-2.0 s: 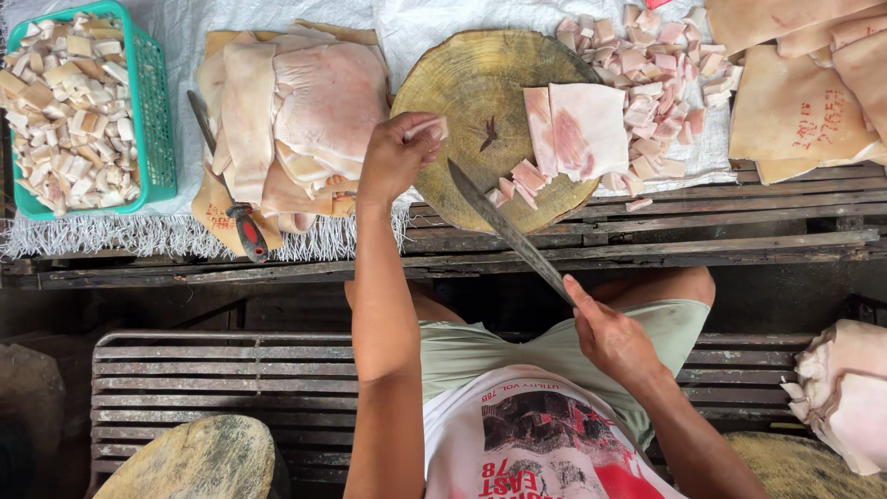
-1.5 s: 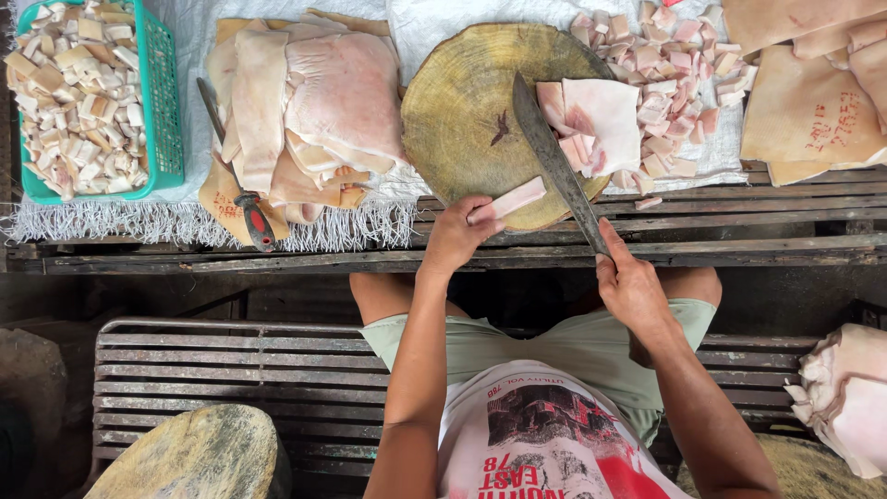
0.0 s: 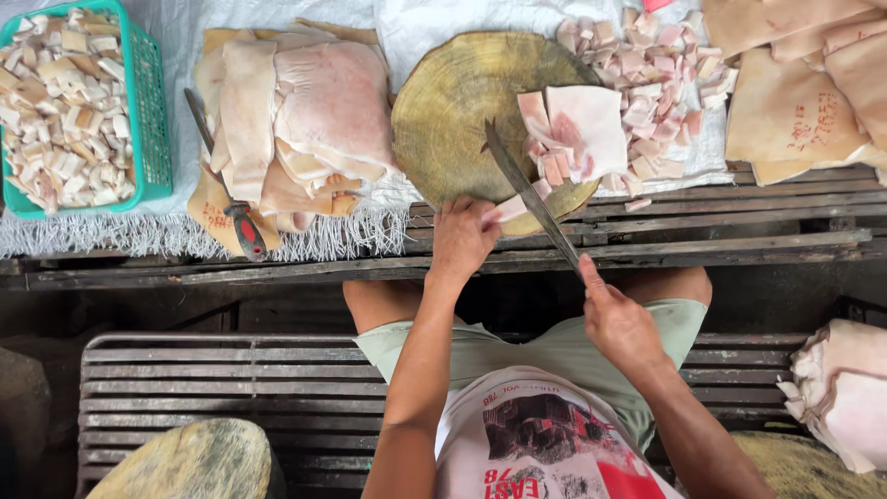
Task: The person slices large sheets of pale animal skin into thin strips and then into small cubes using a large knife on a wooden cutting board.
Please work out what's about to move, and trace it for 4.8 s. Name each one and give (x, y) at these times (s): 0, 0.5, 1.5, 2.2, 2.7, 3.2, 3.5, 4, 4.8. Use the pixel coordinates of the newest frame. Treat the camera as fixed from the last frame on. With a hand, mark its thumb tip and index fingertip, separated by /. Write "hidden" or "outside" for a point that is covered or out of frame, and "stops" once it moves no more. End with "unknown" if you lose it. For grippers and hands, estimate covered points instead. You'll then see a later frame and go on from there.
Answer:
large machete knife: (538, 208) (528, 193) (583, 160) (621, 186) (568, 223) (556, 187) (555, 184) (630, 140) (540, 200)
pale pink skin strip: (534, 118) (534, 118) (534, 118) (537, 124) (490, 118) (513, 200) (516, 202) stops
left hand: (497, 220)/(494, 208) (501, 221)/(494, 203) (507, 224)/(493, 202) (530, 122)/(526, 78) (476, 105)/(474, 96) (487, 191)/(489, 181) (488, 233)/(484, 204) (485, 229)/(484, 206) (494, 225)/(493, 213)
right hand: (589, 299)/(589, 250) (584, 297)/(585, 249) (596, 297)/(614, 257) (624, 272)/(646, 228) (605, 317)/(614, 268) (602, 267)/(601, 223) (591, 275)/(595, 231) (617, 283)/(644, 245) (592, 303)/(592, 251)

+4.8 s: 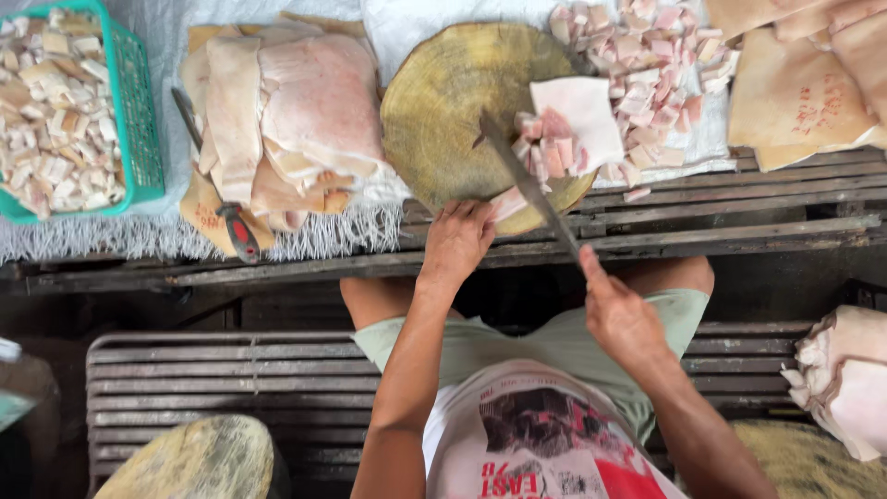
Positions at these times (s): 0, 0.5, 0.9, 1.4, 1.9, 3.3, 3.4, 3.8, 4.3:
large machete knife: (534, 194) (523, 201) (622, 147) (575, 141) (559, 185) (636, 96) (649, 117) (556, 167) (553, 140)
skin piece with pink patch: (579, 121) (579, 121) (579, 121) (579, 121) (579, 121) (518, 135) (526, 163) (517, 172) (517, 170)
left hand: (488, 222)/(486, 209) (495, 221)/(492, 210) (500, 222)/(490, 196) (502, 224)/(487, 198) (493, 190)/(490, 168) (501, 139)/(505, 106) (513, 157)/(519, 133) (491, 139)/(480, 124) (480, 151)/(463, 126)
right hand: (589, 299)/(588, 246) (580, 300)/(579, 251) (627, 288)/(659, 253) (613, 289)/(630, 249) (598, 284)/(610, 234) (666, 195)/(674, 145) (668, 206)/(682, 163) (603, 264)/(605, 221) (608, 259)/(620, 217)

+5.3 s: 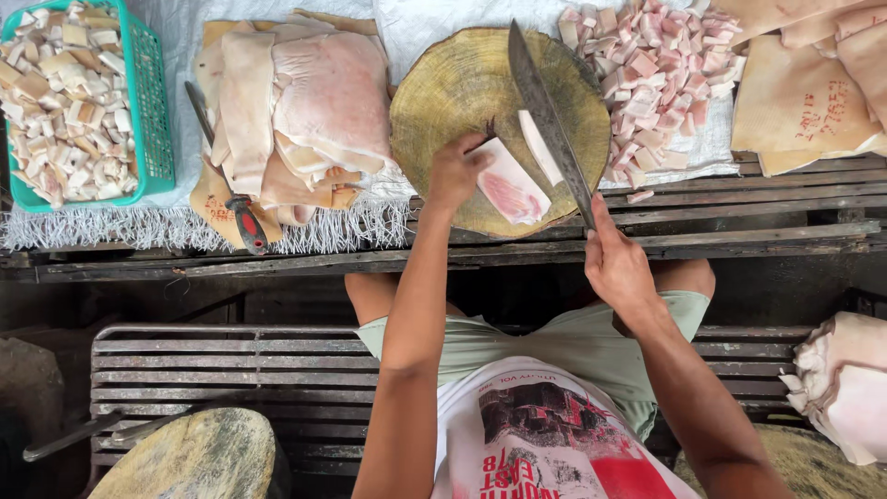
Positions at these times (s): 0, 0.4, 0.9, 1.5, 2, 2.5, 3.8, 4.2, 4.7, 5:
large machete knife: (557, 141) (511, 174) (656, 133) (510, 146) (536, 159) (527, 181) (539, 188) (653, 149) (594, 167) (646, 149)
skin piece with pink patch: (509, 182) (506, 177) (508, 178) (526, 188) (517, 198) (511, 199) (518, 210) (517, 210) (527, 203) (526, 203)
white skin strip: (539, 147) (554, 110) stops
left hand: (494, 152)/(485, 133) (468, 156)/(463, 145) (453, 150)/(445, 141) (525, 195)/(523, 178) (490, 180)/(487, 169) (482, 186)/(482, 174) (493, 239)/(486, 212) (500, 235)/(491, 211) (507, 230)/(499, 208) (507, 230)/(497, 209)
right hand: (591, 239)/(598, 195) (569, 276)/(565, 230) (608, 259)/(610, 252) (559, 244)/(558, 195) (580, 251)/(584, 207) (593, 282)/(585, 235) (594, 291)/(591, 246) (637, 289)/(672, 255) (622, 279)/(637, 234) (627, 284)/(650, 250)

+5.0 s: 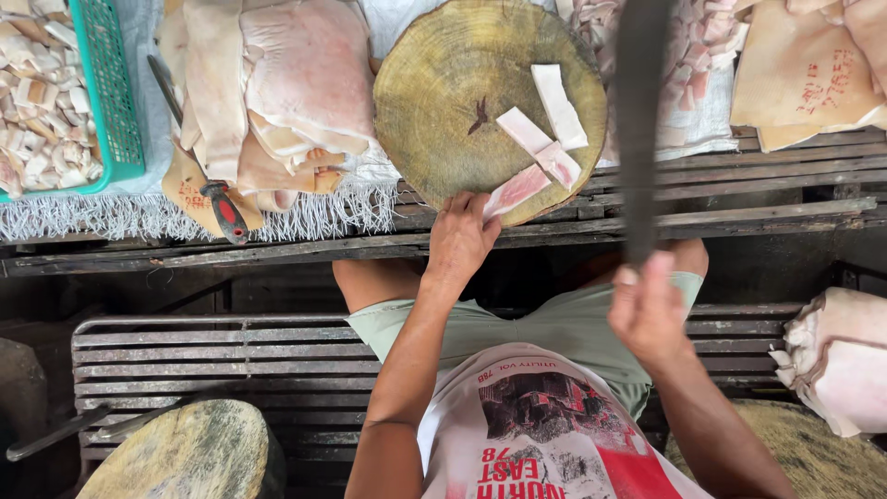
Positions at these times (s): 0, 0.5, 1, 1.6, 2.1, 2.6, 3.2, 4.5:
large machete knife: (639, 132) (668, 138) (634, 141) (629, 140) (580, 142) (578, 168) (599, 179) (570, 143)
pinkish white skin strip: (536, 144) (536, 144) (536, 144) (536, 144) (536, 144) (536, 144) (534, 133) (512, 182)
left hand: (496, 220)/(486, 198) (500, 217)/(489, 196) (506, 210)/(492, 188) (512, 212)/(491, 183) (508, 218)/(490, 190) (479, 155)/(482, 133) (499, 134)/(489, 133) (475, 212)/(471, 194)
right hand: (621, 272)/(644, 238) (634, 278)/(665, 247) (633, 281)/(666, 241) (629, 277)/(663, 244) (620, 284)/(639, 246) (607, 277)/(622, 226) (620, 279)/(636, 235) (616, 266)/(638, 225)

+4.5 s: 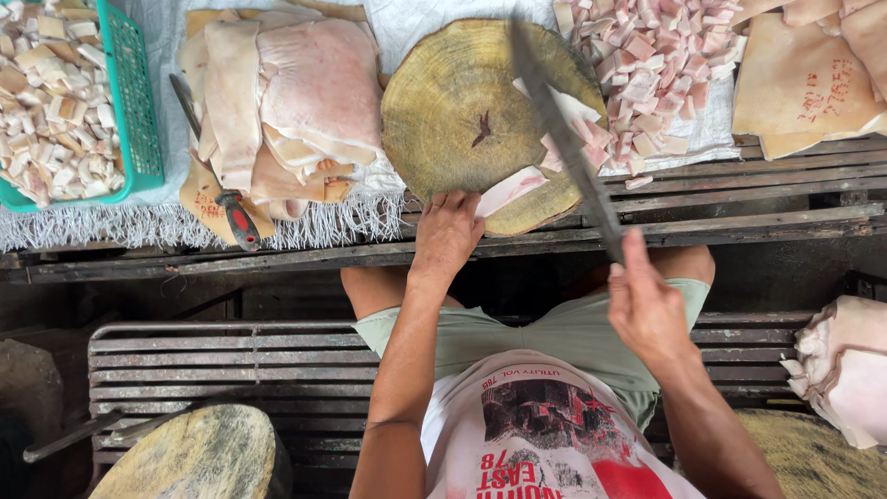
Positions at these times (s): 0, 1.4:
large machete knife: (571, 152) (527, 192)
left hand: (478, 221)/(474, 203) (496, 216)/(489, 198)
right hand: (618, 275)/(638, 234) (587, 297)/(583, 251)

